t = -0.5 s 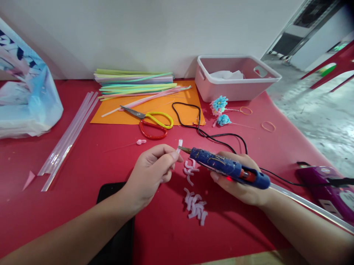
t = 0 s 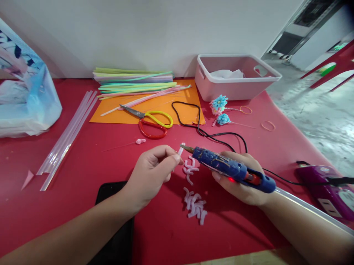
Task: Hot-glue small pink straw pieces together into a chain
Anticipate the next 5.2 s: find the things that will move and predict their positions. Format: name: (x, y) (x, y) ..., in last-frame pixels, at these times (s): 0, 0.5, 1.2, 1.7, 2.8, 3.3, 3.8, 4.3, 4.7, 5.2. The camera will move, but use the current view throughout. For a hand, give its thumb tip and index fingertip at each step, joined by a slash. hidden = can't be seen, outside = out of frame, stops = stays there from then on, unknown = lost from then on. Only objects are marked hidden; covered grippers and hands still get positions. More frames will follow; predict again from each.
blue hot glue gun: (231, 168) (230, 168) (227, 170) (228, 168) (226, 168) (225, 171) (225, 172) (232, 170) (231, 168) (230, 167)
right hand: (216, 177)/(223, 180) (215, 176)/(223, 178) (215, 176)/(216, 176) (215, 174)/(220, 177) (213, 174)/(220, 178) (212, 178)/(221, 181) (213, 178)/(217, 180) (215, 175)/(224, 179) (214, 174)/(224, 178) (215, 173)/(221, 177)

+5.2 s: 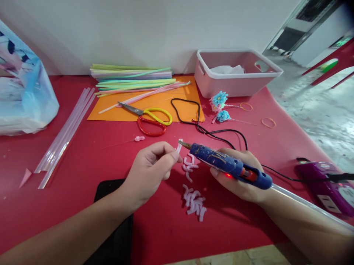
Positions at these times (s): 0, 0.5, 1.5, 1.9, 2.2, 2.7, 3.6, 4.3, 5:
blue hot glue gun: (229, 164) (226, 166) (241, 147) (243, 139) (242, 138) (236, 138) (242, 167) (233, 165) (233, 166)
small pink straw piece: (179, 146) (177, 144) (197, 169) (198, 169) (198, 167) (197, 165) (180, 143) (182, 145) (184, 148)
left hand: (175, 154)/(173, 164) (174, 153)/(171, 162) (186, 177)/(188, 184) (192, 173)/(191, 177) (191, 172)/(191, 171) (190, 170)/(192, 168) (180, 149)/(174, 159) (182, 153)/(175, 162) (183, 154)/(173, 167)
right hand: (214, 170)/(220, 174) (213, 172)/(220, 176) (204, 170)/(199, 167) (205, 167)/(212, 158) (205, 165)/(216, 153) (205, 163)/(210, 151) (214, 169)/(226, 176) stops

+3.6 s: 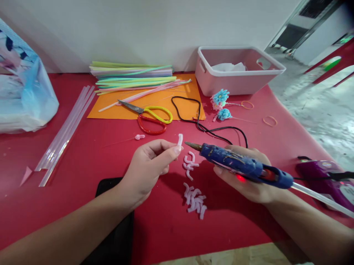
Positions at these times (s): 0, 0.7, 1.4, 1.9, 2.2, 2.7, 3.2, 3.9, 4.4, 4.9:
blue hot glue gun: (243, 165) (234, 163) (234, 164) (233, 160) (232, 160) (233, 164) (235, 161) (233, 160) (241, 163) (223, 107)
small pink straw piece: (180, 141) (183, 143) (185, 146) (183, 146) (183, 145) (183, 144) (184, 147) (183, 145) stops
left hand: (180, 147)/(174, 157) (183, 151)/(175, 160) (184, 152)/(173, 165) (183, 152)/(173, 164) (182, 152)/(173, 163) (183, 152)/(173, 164) (182, 155)/(173, 165) (183, 153)/(173, 164) (183, 153)/(174, 163) (180, 151)/(172, 162)
right hand: (215, 168)/(226, 174) (213, 167)/(224, 173) (214, 167)/(226, 174) (213, 165)/(223, 171) (213, 165)/(223, 171) (212, 169)/(224, 174) (212, 167)/(225, 171) (213, 166)/(222, 172) (213, 167)/(223, 173) (206, 116)/(221, 127)

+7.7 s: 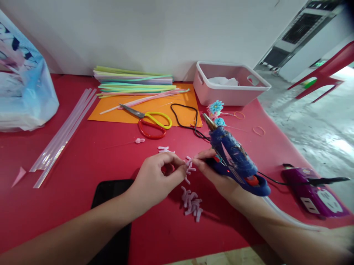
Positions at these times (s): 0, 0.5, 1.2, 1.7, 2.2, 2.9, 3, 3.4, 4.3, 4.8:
blue hot glue gun: hidden (222, 170) (219, 167) (219, 168) (220, 167) (220, 163) (221, 163) (221, 162) (220, 161) (219, 165)
small pink straw piece: (189, 162) (179, 141) stops
left hand: (185, 168)/(185, 172) (176, 150)/(176, 155) (178, 150)/(178, 155) (177, 150)/(177, 157) (177, 150)/(176, 158) stops

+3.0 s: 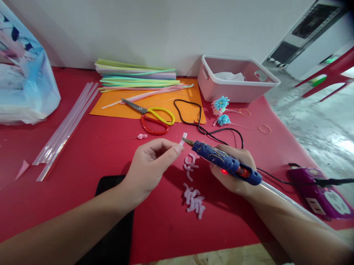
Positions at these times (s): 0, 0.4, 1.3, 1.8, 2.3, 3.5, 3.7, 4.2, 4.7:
blue hot glue gun: (225, 161) (226, 160) (225, 159) (223, 163) (254, 151) (234, 145) (233, 146) (242, 146) (225, 159)
small pink straw piece: (183, 139) (183, 141) (182, 140) (182, 138) (192, 153) (201, 168) (201, 171) (191, 149) (181, 138)
left hand: (182, 146)/(179, 156) (183, 148)/(178, 157) (183, 148)/(177, 157) (181, 146)/(177, 156) (184, 160)/(183, 168) (199, 166)/(198, 177) (203, 169)/(198, 179) (193, 153)/(185, 160) (184, 143)/(176, 148)
right hand: (212, 165)/(218, 168) (213, 164)/(219, 167) (212, 164)/(219, 168) (212, 168)/(221, 171) (212, 156)/(216, 155) (207, 166)/(211, 163) (206, 169)/(211, 164) (212, 156)/(217, 161) (208, 159)/(215, 164)

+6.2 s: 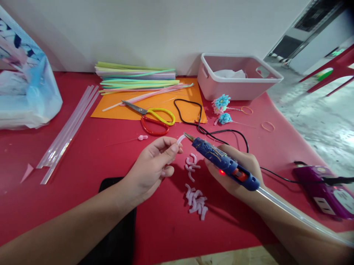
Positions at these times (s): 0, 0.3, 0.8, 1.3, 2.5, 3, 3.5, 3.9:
blue hot glue gun: (223, 162) (223, 162) (222, 162) (221, 164) (218, 168) (226, 167) (224, 162) (222, 163)
right hand: (209, 164)/(215, 164) (208, 164)/(215, 164) (208, 164)/(214, 164) (208, 165)/(214, 166) (207, 169)/(211, 170) (209, 165)/(214, 166) stops

